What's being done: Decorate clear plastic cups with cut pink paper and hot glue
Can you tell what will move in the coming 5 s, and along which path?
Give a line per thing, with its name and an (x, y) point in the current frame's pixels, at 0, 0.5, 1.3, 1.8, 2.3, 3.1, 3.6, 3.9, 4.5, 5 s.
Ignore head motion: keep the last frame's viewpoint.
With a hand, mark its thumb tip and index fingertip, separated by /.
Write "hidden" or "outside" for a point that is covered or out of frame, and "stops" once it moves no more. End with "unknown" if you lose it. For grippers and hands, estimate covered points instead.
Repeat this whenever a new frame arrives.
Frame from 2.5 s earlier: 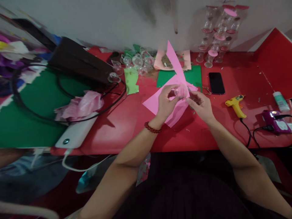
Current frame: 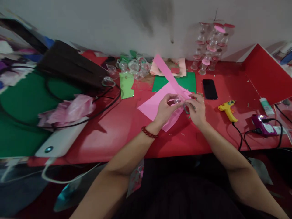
clear plastic cup: (178, 100) (176, 100) (177, 101) (178, 101) (177, 100) (177, 100) (177, 99) (177, 99) (177, 106) (175, 108)
long pink paper strip: (170, 77) (170, 74) (173, 75) (175, 74) (176, 72) (177, 71) (177, 68) (172, 66) (159, 98) (159, 97)
right hand: (186, 101)/(183, 103) (185, 102)/(182, 103) (187, 103)/(183, 104) (186, 103)/(183, 103) (183, 104)/(181, 105) (184, 103)/(183, 104) (184, 102)/(182, 103) (181, 104)/(180, 101) (185, 102)/(183, 103) (192, 95)/(190, 101)

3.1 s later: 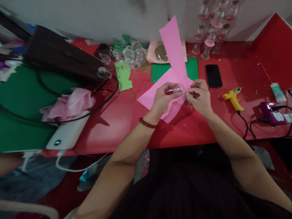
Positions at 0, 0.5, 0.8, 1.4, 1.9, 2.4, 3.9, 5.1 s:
clear plastic cup: (177, 89) (178, 89) (177, 88) (178, 97) (176, 98) (176, 93) (160, 80) (165, 80)
long pink paper strip: (176, 55) (176, 51) (171, 49) (158, 88) (158, 87) (155, 79) (173, 54) (185, 60)
teal-handled scissors: (191, 96) (191, 96) (192, 96) (191, 93) (192, 93) (190, 93) (188, 92) (187, 91)
left hand: (181, 94)/(177, 87) (181, 93)/(176, 86) (181, 93)/(174, 85) (182, 94)/(180, 91) (181, 93)/(180, 83) (177, 86)/(171, 88) (157, 75)/(157, 72) (163, 78)/(161, 77)
right hand: (186, 93)/(184, 94) (186, 92)/(183, 93) (182, 94)/(181, 91) (187, 92)/(184, 93) (194, 83)/(193, 91) (186, 91)/(187, 90) (192, 99)/(190, 92) (183, 100)/(181, 90)

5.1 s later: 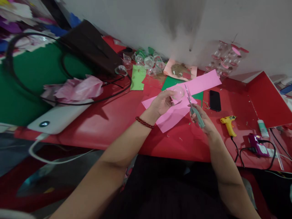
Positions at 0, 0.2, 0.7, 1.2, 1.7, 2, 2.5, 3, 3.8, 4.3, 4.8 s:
clear plastic cup: (177, 94) (177, 94) (177, 95) (179, 99) (177, 99) (179, 100) (187, 105) (185, 103) (186, 108) (185, 105) (183, 103)
long pink paper strip: (198, 85) (199, 84) (198, 86) (198, 92) hidden hidden hidden hidden hidden hidden hidden
small pink paper square: hidden hidden hidden hidden (179, 95) (183, 95) (191, 105) (190, 104) (191, 110) (191, 108) (187, 107)
teal-handled scissors: (193, 108) (192, 108) (193, 109) (194, 109) (192, 111) (192, 110) (196, 112) (195, 114) (195, 118) (197, 117) (195, 115)
left hand: (177, 92)/(174, 91) (176, 92)/(176, 90) (176, 93)/(177, 90) (179, 97)/(179, 96) (176, 94)/(174, 93) (180, 96)/(179, 89) (192, 110)/(188, 101) (188, 108)/(184, 100) (191, 114)/(185, 102) (189, 108)/(184, 101) (187, 104)/(183, 100)
right hand: (188, 115)/(188, 106) (187, 115)/(187, 106) (187, 114)/(186, 106) (188, 112)/(187, 106) (186, 111)/(188, 107) (193, 113)/(192, 111) (187, 109)/(190, 109) (191, 105)/(192, 106) (186, 107)/(191, 112) (189, 111)/(194, 115) (186, 111)/(183, 110)

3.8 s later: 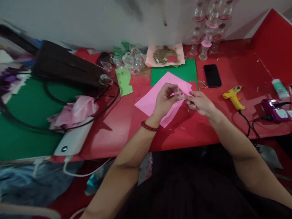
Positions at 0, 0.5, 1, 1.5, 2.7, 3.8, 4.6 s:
clear plastic cup: (178, 95) (176, 92) (174, 91) (180, 91) (179, 91) (172, 89) (176, 98)
small pink paper square: (184, 95) (183, 93) (180, 94) (184, 91) (183, 92) (177, 89) (187, 94)
teal-handled scissors: (192, 102) (193, 101) (190, 100) (193, 97) (193, 97) (188, 96) (191, 104)
left hand: (185, 100)/(176, 89) (181, 94)/(175, 88) (178, 90)/(173, 87) (182, 95)/(178, 89) (184, 96)/(180, 88) (177, 91)/(173, 83) (188, 106)/(182, 94)
right hand: (178, 94)/(185, 98) (182, 97)/(189, 99) (178, 99)/(175, 98) (181, 95)/(182, 95) (184, 92)/(182, 95) (189, 90)/(187, 95) (188, 99)/(190, 99)

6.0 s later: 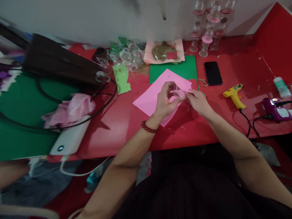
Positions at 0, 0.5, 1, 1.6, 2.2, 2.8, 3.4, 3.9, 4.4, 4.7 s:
clear plastic cup: (176, 94) (178, 89) (177, 93) (170, 89) (178, 94) (178, 93) (178, 89) (185, 90) (183, 93) (182, 95)
teal-handled scissors: (189, 100) (192, 100) (192, 99) (185, 92) (185, 92) (186, 93) (189, 96) (189, 93) (188, 91) (188, 91)
left hand: (185, 100)/(177, 85) (180, 95)/(178, 85) (177, 89)/(177, 91) (167, 81)/(175, 83) (177, 85)/(181, 90) (176, 86)/(180, 89) (173, 82)/(179, 80) (182, 88)/(184, 84) (180, 96)/(186, 89) (181, 94)/(183, 95)
right hand: (184, 93)/(187, 99) (181, 92)/(190, 99) (184, 94)/(192, 98) (184, 98)/(183, 100) (178, 97)/(180, 102) (179, 92)/(183, 99) (188, 81)/(191, 94) (181, 96)/(180, 81) (184, 99)/(177, 85) (183, 101)/(176, 87)

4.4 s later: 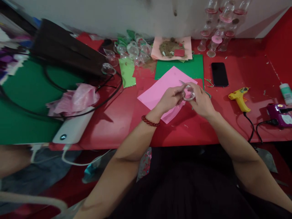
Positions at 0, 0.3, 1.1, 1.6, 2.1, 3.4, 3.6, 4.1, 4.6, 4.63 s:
clear plastic cup: (188, 92) (187, 94) (188, 95) (190, 93) (191, 92) (195, 89) (197, 86) (193, 89) stops
teal-handled scissors: (193, 90) (193, 90) (193, 90) (191, 89) (190, 89) (191, 92) (190, 90) (188, 89) stops
left hand: (185, 95)/(192, 89) (187, 93)/(188, 94) (184, 94)/(187, 95) (184, 94)/(190, 89) (183, 92)/(178, 98) (182, 89)/(184, 87) (185, 92)/(187, 90) (191, 94)/(189, 97) (185, 84)/(183, 93) (184, 83)/(182, 92)
right hand: (189, 98)/(183, 84) (188, 100)/(182, 86) (183, 101)/(182, 88) (182, 101)/(187, 84) (183, 98)/(188, 88) (201, 80)/(192, 87) (202, 79)/(193, 82) (197, 83)/(190, 85) (196, 81)/(188, 85) (195, 80)/(188, 86)

